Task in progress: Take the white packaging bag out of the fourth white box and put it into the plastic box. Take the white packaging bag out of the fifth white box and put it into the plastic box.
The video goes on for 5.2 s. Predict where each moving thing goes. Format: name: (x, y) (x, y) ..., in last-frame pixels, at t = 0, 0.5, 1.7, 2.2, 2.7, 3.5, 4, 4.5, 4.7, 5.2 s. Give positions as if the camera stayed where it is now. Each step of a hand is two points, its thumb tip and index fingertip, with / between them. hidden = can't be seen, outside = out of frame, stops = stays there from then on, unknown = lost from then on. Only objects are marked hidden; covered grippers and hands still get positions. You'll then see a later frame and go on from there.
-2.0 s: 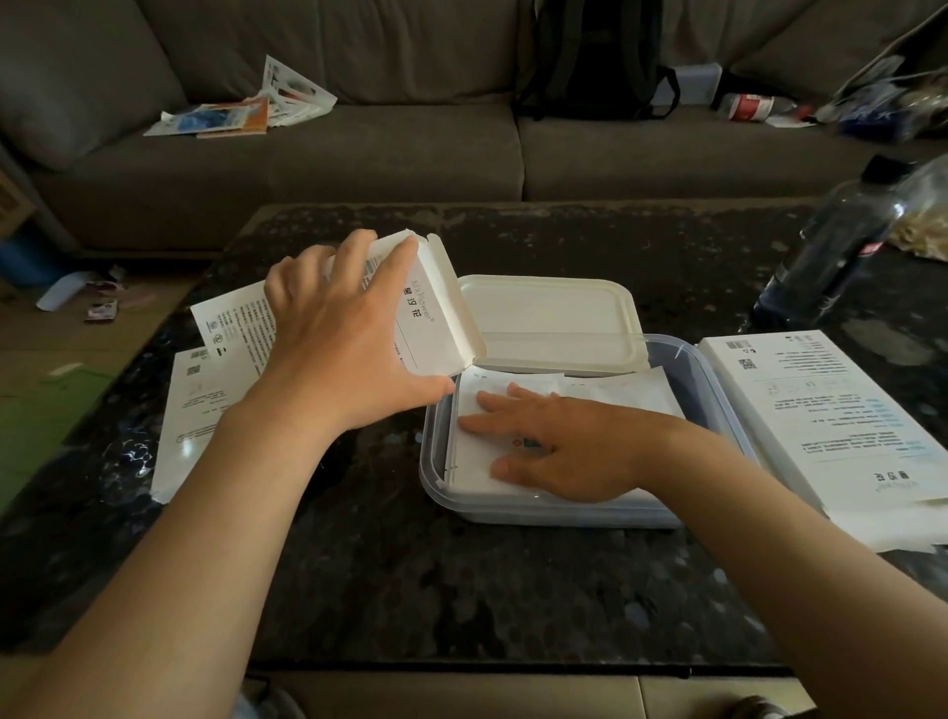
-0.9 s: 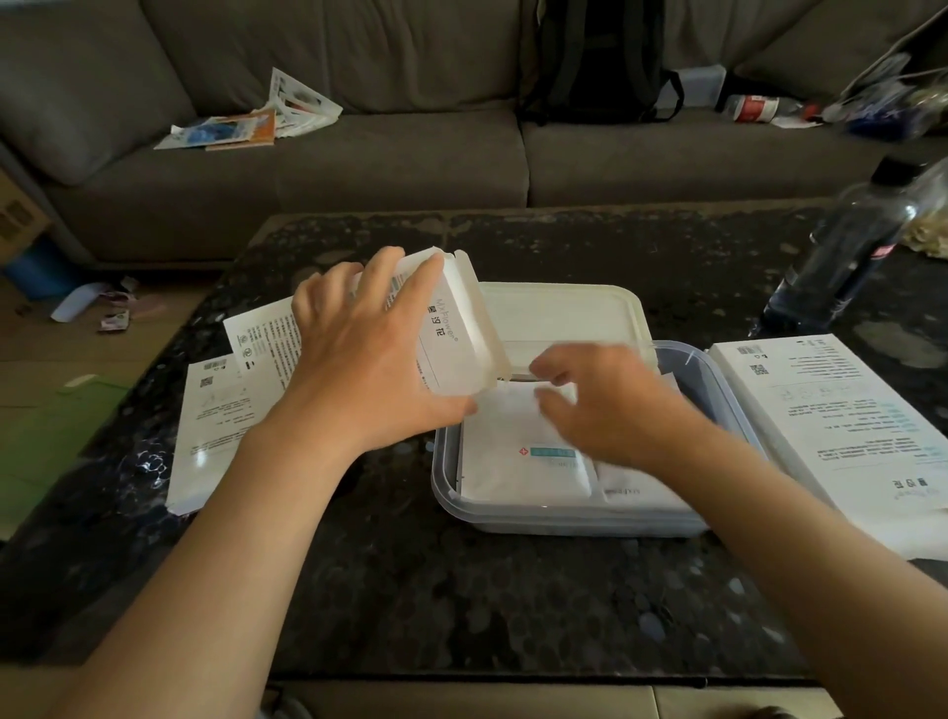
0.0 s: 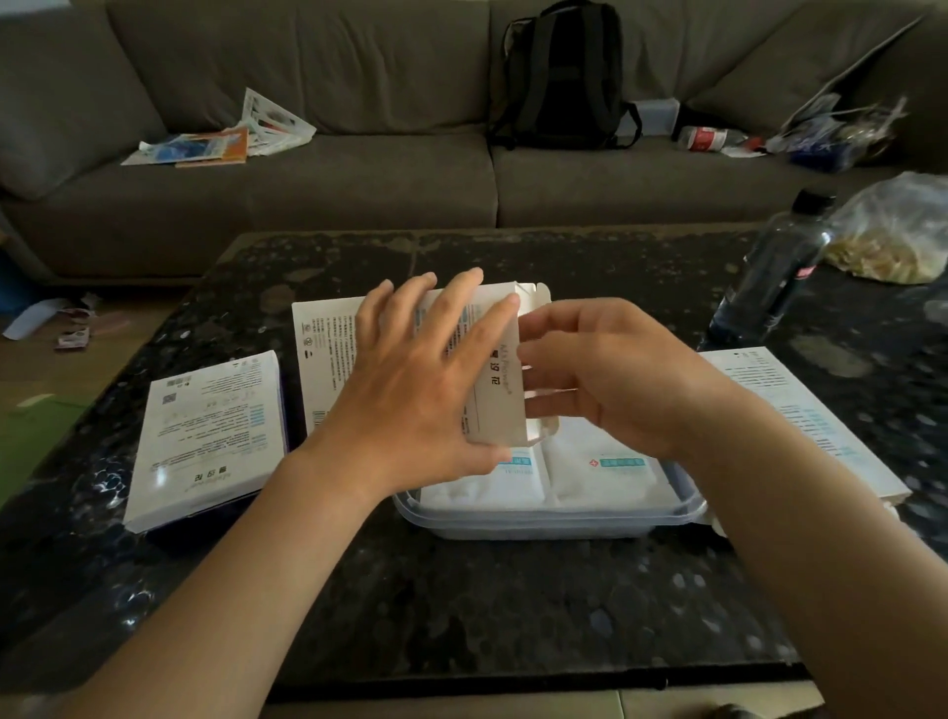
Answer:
white cardboard box: (415, 371) (681, 319) (774, 408) stops
white cardboard box: (207, 437) (207, 437) (207, 437) (207, 437) (228, 416) (410, 330) (478, 322) (461, 341) (456, 345) (426, 309)
left hand: (508, 454)/(500, 300) (557, 451)/(544, 319) (613, 459)/(605, 409) (330, 407)/(294, 356) (299, 437)/(207, 392) (459, 365)/(385, 307) (441, 320)/(436, 311) (459, 335)/(443, 310) (454, 335)/(441, 315) (433, 332)/(417, 291)
right hand: (514, 348)/(495, 346) (782, 347)/(773, 342) (823, 419)/(780, 440) (530, 416)/(520, 401) (460, 426)/(447, 407) (399, 412)/(433, 344) (538, 372)/(511, 320) (511, 383)/(484, 351) (499, 381)/(481, 363) (500, 340)/(558, 294)

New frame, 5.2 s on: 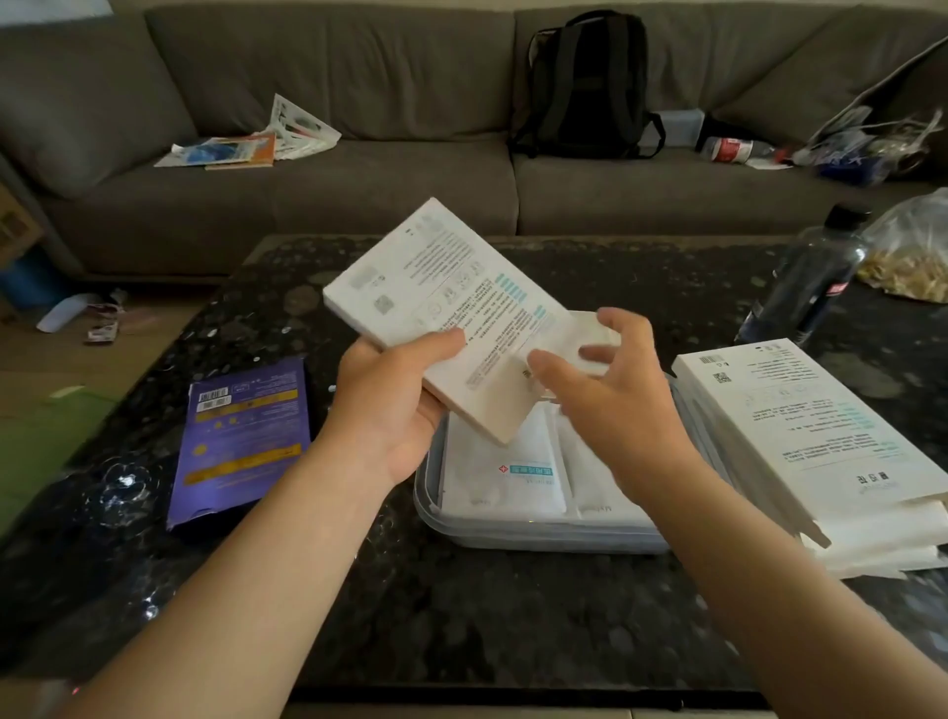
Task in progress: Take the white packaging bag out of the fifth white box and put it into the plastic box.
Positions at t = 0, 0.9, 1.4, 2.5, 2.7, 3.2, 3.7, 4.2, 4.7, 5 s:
white cardboard box: (452, 316) (487, 331) (482, 319) (461, 318) (447, 324) (441, 328) (462, 328) stops
left hand: (460, 339)/(445, 298) (504, 373)/(484, 311) (497, 373)/(474, 305) (467, 362)/(452, 305) (450, 348)/(436, 303) (431, 336)/(418, 306) (459, 351)/(452, 302) (448, 345)/(443, 304) (435, 335)/(441, 324) (437, 338)/(439, 329)
right hand: (527, 350)/(585, 305) (576, 350)/(597, 287) (541, 348)/(596, 291) (563, 370)/(561, 388) (576, 353)/(569, 359) (582, 366)/(580, 367) (568, 325)/(560, 341) (570, 345)/(557, 346) (554, 350)/(580, 315) (548, 350)/(551, 341)

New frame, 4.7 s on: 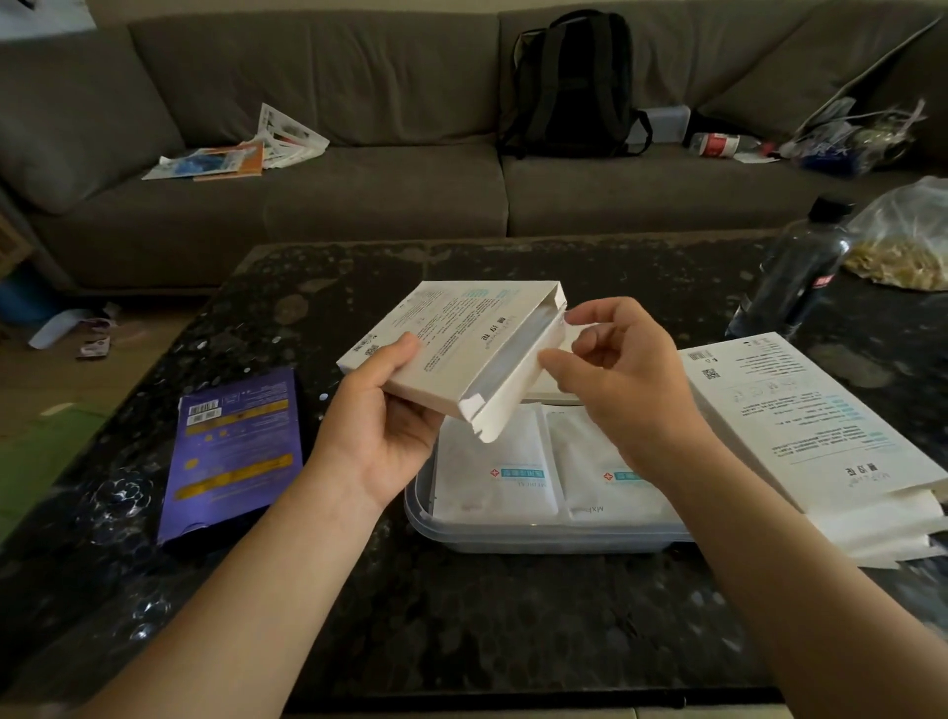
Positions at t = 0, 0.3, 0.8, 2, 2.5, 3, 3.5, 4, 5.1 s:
white cardboard box: (452, 341) (451, 338) (442, 327) (458, 338) (448, 336) (431, 329) (417, 326) (366, 311) (436, 308)
white packaging bag: hidden hidden hidden hidden (566, 286) (562, 272) (571, 274) (588, 290) (602, 458)
left hand: (420, 341)/(428, 330) (422, 344)/(426, 334) (433, 351)/(424, 306) (381, 307)/(417, 310) (376, 311)/(411, 314) (357, 309)/(392, 310) (344, 310)/(377, 310) (294, 313)/(336, 312) (348, 299)/(385, 301)
right hand: (541, 351)/(565, 316) (534, 353)/(535, 344) (540, 345)/(524, 354) (566, 270)/(564, 293) (574, 258)/(559, 247) (579, 254)/(578, 250) (584, 281)/(591, 242) (630, 307)/(603, 273) (543, 499)/(534, 411)

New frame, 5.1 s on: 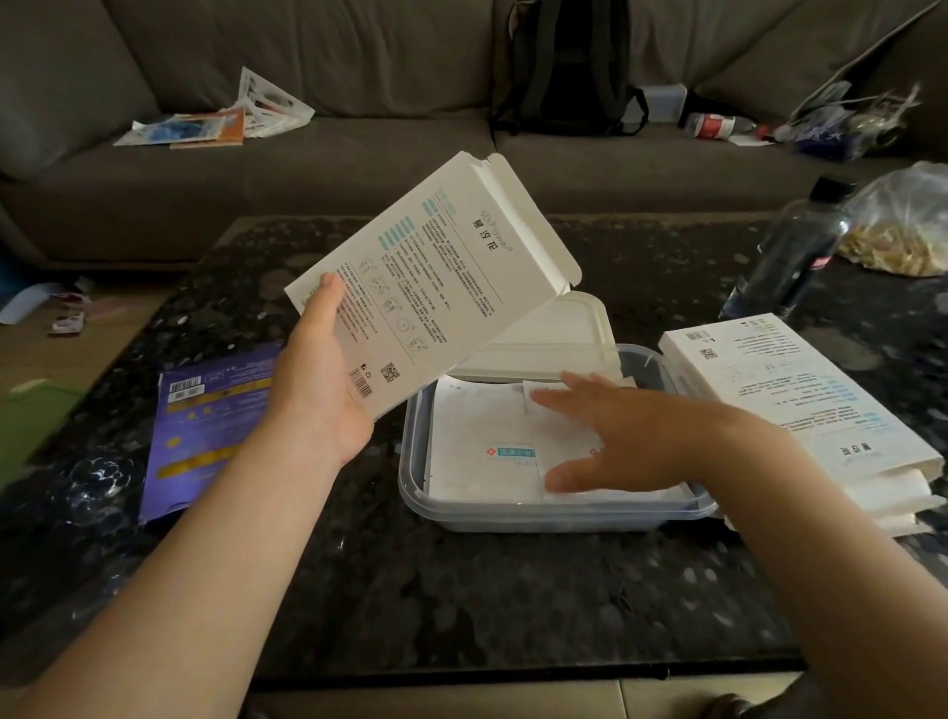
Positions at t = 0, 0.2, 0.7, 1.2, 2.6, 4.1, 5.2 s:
white cardboard box: (432, 282) (438, 286) (447, 292) (452, 313) (463, 330) (361, 284) (375, 276)
white packaging bag: (600, 437) (604, 437) (611, 435) (598, 414) stops
white packaging bag: hidden hidden hidden hidden hidden (628, 262) (481, 442)
left hand: (340, 270)/(378, 274) (345, 275)/(383, 276) (357, 280)/(395, 282) (367, 278)/(401, 288) (384, 281)/(415, 296) (278, 275)/(309, 286) (287, 272)/(322, 277)
right hand: (540, 478)/(531, 390) (546, 483)/(539, 392) (552, 485)/(543, 392) (603, 285)/(587, 285) (544, 331)/(536, 333) (661, 281)/(629, 246) (465, 472)/(456, 408)

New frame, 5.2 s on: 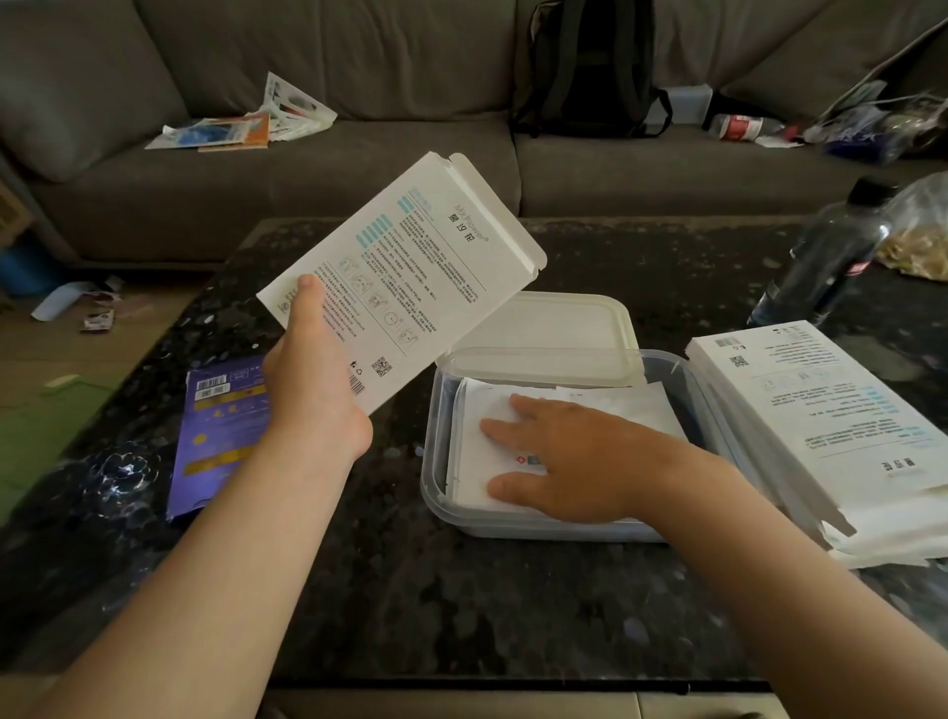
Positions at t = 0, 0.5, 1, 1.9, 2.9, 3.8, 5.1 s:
white cardboard box: (400, 279) (405, 279) (413, 282) (448, 290) (470, 315) (436, 317) (440, 294)
white packaging bag: hidden hidden hidden hidden hidden (662, 292) (633, 464)
left hand: (314, 273)/(348, 278) (321, 273)/(352, 281) (322, 272)/(357, 281) (360, 261)/(394, 278) (382, 267)/(415, 284) (360, 270)/(385, 291) (351, 263)/(378, 289)
right hand: (488, 477)/(478, 412) (473, 483)/(464, 408) (468, 477)/(460, 405) (622, 276)/(604, 245) (572, 317)/(600, 321) (667, 289)/(659, 251) (582, 471)/(561, 409)

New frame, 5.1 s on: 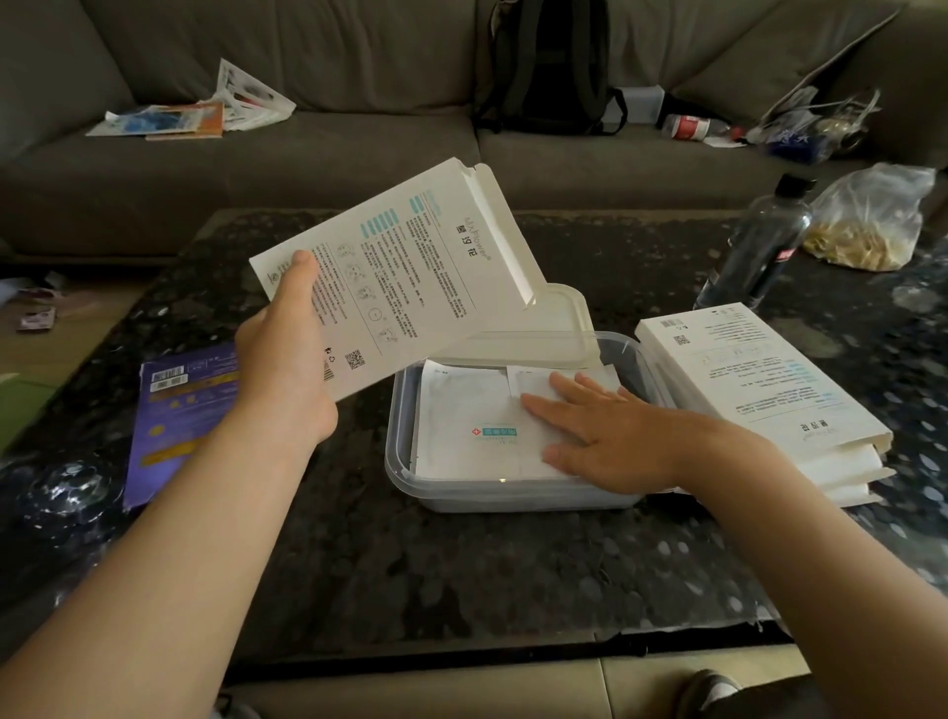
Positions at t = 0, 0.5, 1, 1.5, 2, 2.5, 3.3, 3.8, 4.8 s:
white cardboard box: (400, 277) (406, 278) (410, 283) (411, 286) (422, 295) (429, 307) (419, 310) (403, 319) (361, 267)
white packaging bag: hidden hidden hidden hidden hidden hidden (545, 307) (556, 313) (473, 420)
left hand: (310, 246)/(337, 272) (318, 248)/(349, 271) (325, 252)/(350, 275) (322, 254)/(350, 274) (336, 252)/(370, 273) (350, 257)/(377, 279) (336, 253)/(365, 277) (326, 258)/(354, 281) (273, 240)/(304, 263)
right hand: (540, 444)/(520, 389) (515, 435)/(514, 363) (519, 442)/(522, 375) (516, 442)/(521, 374) (557, 278)/(544, 276) (516, 313)/(501, 302) (508, 300)/(515, 314) (525, 308)/(524, 284) (511, 381)/(461, 351)

